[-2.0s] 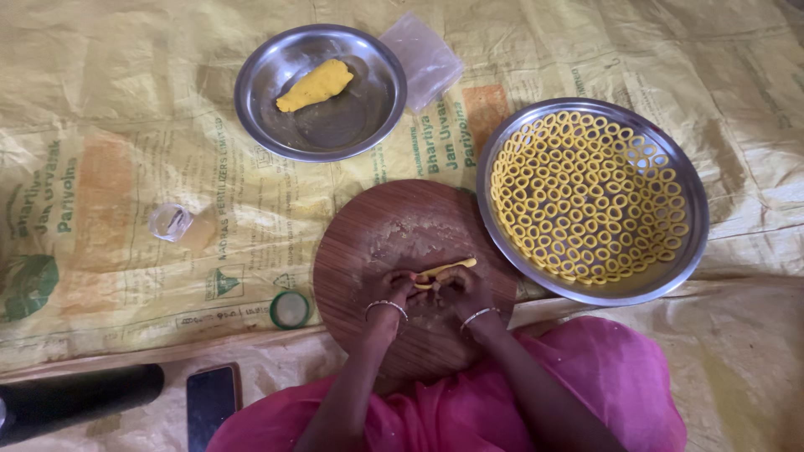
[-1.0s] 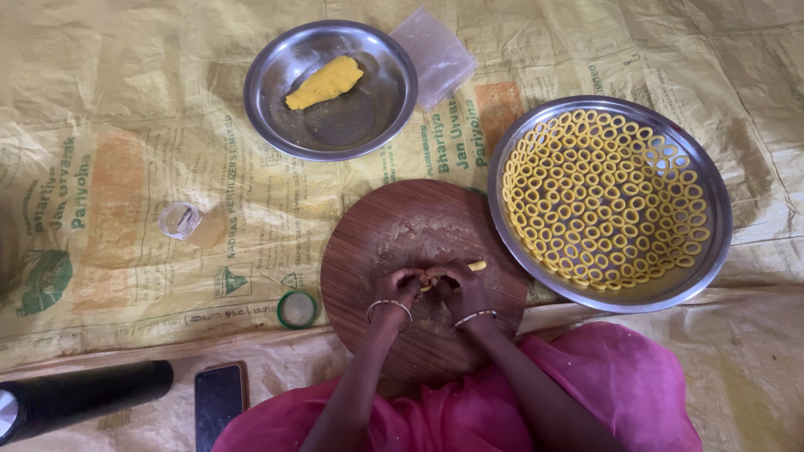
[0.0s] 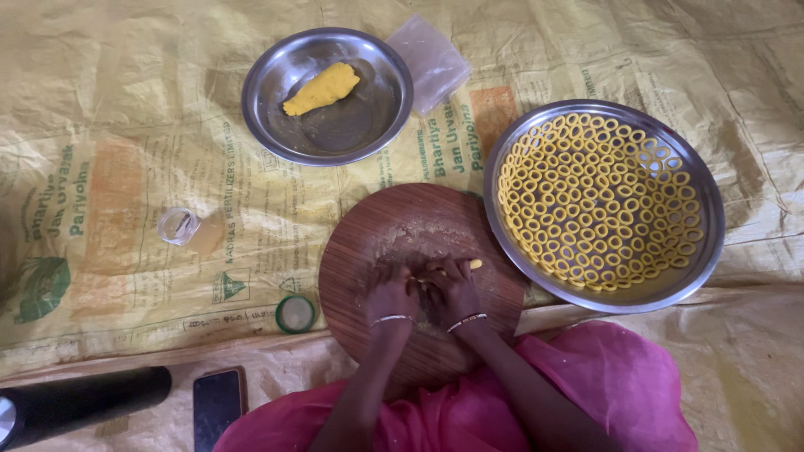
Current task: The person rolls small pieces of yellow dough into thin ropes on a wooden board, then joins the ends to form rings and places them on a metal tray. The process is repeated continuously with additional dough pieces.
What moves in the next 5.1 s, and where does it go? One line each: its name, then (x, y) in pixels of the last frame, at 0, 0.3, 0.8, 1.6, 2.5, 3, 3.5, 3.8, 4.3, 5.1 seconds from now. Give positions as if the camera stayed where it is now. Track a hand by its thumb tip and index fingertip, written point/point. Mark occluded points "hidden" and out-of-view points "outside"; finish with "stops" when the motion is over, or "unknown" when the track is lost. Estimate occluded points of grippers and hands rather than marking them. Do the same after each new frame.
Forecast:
small yellow dough ring: (406, 272) (398, 265) (415, 273) (421, 271) (422, 274) (416, 267) (417, 270) (421, 270) (443, 252) (521, 218)
left hand: (413, 278)/(406, 273) (400, 264)/(393, 260) (413, 268)/(414, 259) (415, 271)/(417, 262) (415, 273)/(415, 260) (407, 266)/(411, 255) (411, 270)/(411, 253) (411, 263)/(412, 254) stops
right hand: (429, 288)/(421, 276) (423, 289)/(419, 274) (424, 278)/(422, 263) (434, 267)/(425, 262) (434, 267)/(424, 264) (436, 265)/(423, 262) (434, 270)/(420, 265) (434, 266)/(428, 267) (454, 254)/(452, 247) (510, 216)/(514, 212)

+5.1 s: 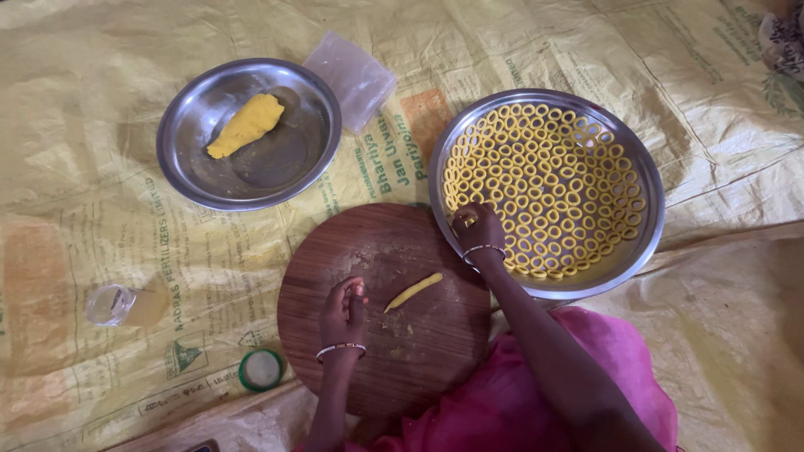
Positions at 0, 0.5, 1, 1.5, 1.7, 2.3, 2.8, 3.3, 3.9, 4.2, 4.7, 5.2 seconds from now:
yellow dough rope: (413, 290) (413, 290) (413, 290) (413, 290) (413, 290) (413, 290) (413, 290) (413, 290) (416, 296) (409, 309) hidden hidden
left hand: (362, 288)/(360, 279) (356, 288)/(358, 279) (358, 290)/(359, 279) (366, 293)/(360, 281) (370, 291)/(365, 285) (268, 371)/(250, 345) outside outside (172, 446)/(139, 427) (326, 315)/(321, 301) (332, 303)/(320, 293) (327, 302)/(319, 297)
right hand: (457, 221)/(461, 216) (457, 222)/(459, 218) (457, 220)/(457, 218) (461, 218)/(456, 208) (437, 261)/(433, 253) (438, 311)/(429, 298) (434, 309)/(424, 298) (428, 310)/(417, 299) (425, 302)/(419, 279) (422, 315)/(404, 295) (360, 318)/(351, 281) (362, 310)/(355, 262)

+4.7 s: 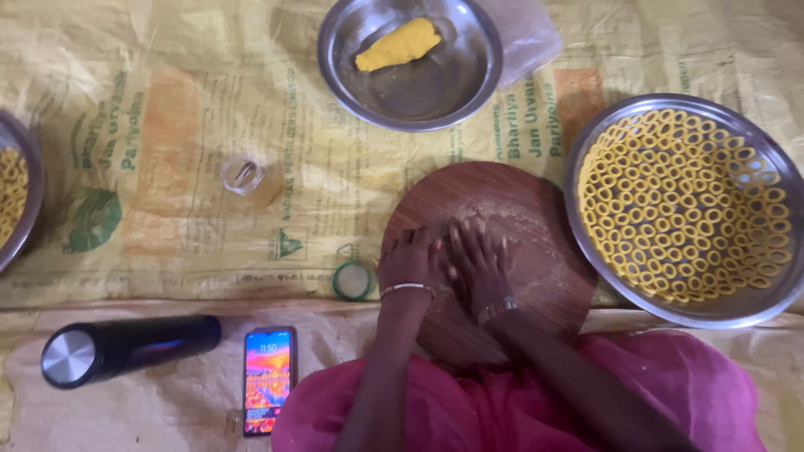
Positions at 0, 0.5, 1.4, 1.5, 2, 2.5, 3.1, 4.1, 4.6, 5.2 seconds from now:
yellow dough rope: hidden hidden hidden (468, 272) (487, 265) (472, 249) (483, 277) (475, 255) (471, 245) (482, 265)
left hand: (439, 244)/(429, 231) (430, 242)/(422, 235) (428, 243)/(423, 237) (426, 241)/(421, 233) (427, 247)/(419, 238) stops
right hand: (451, 268)/(456, 231) (450, 263)/(460, 215) (437, 237)/(443, 197) (450, 279)/(455, 238) (450, 299)/(451, 258) (434, 261)/(442, 221) (470, 288)/(463, 272) (461, 209)/(481, 170) (452, 251)/(462, 211) (480, 292)/(481, 259)

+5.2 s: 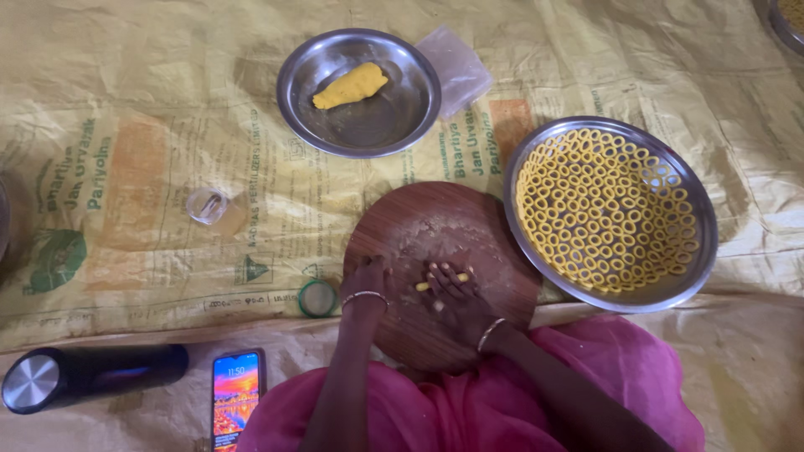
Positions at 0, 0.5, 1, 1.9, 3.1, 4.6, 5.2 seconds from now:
yellow dough rope: (442, 281) (441, 266) (441, 274) (435, 260) (438, 266) (432, 253) (433, 252)
right hand: (444, 307)/(441, 276) (409, 289)/(410, 254) (411, 317)/(410, 278) (405, 300)/(402, 264) (406, 312)/(406, 278) (402, 285)/(406, 250) (404, 280)/(409, 246)

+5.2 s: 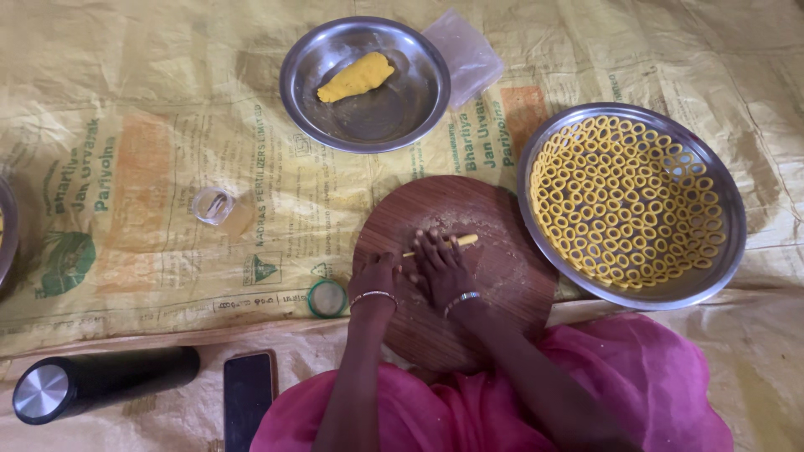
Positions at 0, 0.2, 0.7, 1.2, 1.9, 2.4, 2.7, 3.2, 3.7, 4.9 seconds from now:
yellow dough rope: (442, 247) (441, 251) (441, 241) (444, 241) (446, 253) (446, 249) (448, 250) (450, 252) (451, 254) (455, 259)
right hand: (413, 276)/(417, 241) (414, 275)/(415, 244) (412, 263)/(416, 227) (416, 261)/(423, 231) (425, 279)/(427, 245) (425, 272)/(430, 239) (428, 274)/(433, 242) (434, 281)/(438, 248) (434, 284)/(441, 249) (445, 288)/(449, 254)

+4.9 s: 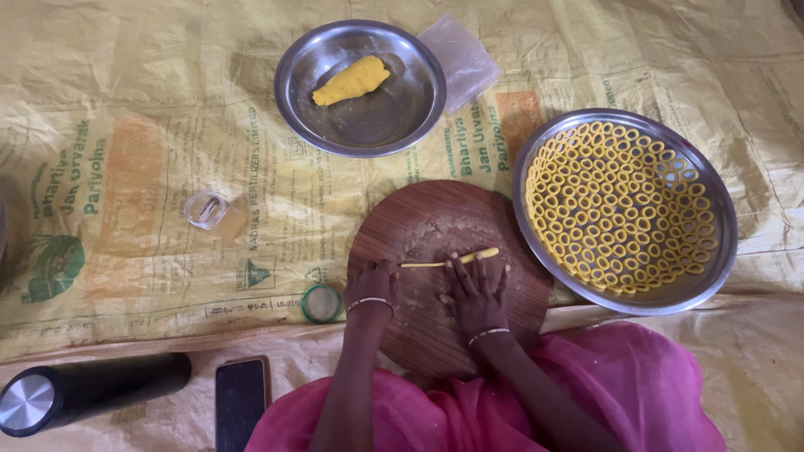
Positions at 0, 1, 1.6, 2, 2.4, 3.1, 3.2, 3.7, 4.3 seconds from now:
yellow dough rope: (451, 262) (448, 250) (451, 253) (453, 259) (453, 251) (454, 251) (454, 244) stops
right hand: (440, 291)/(445, 258) (460, 258)/(455, 228) (439, 283)/(441, 251) (444, 290)/(446, 257) (441, 277)/(450, 241) (449, 279)/(459, 246) (445, 259)/(458, 228) stops

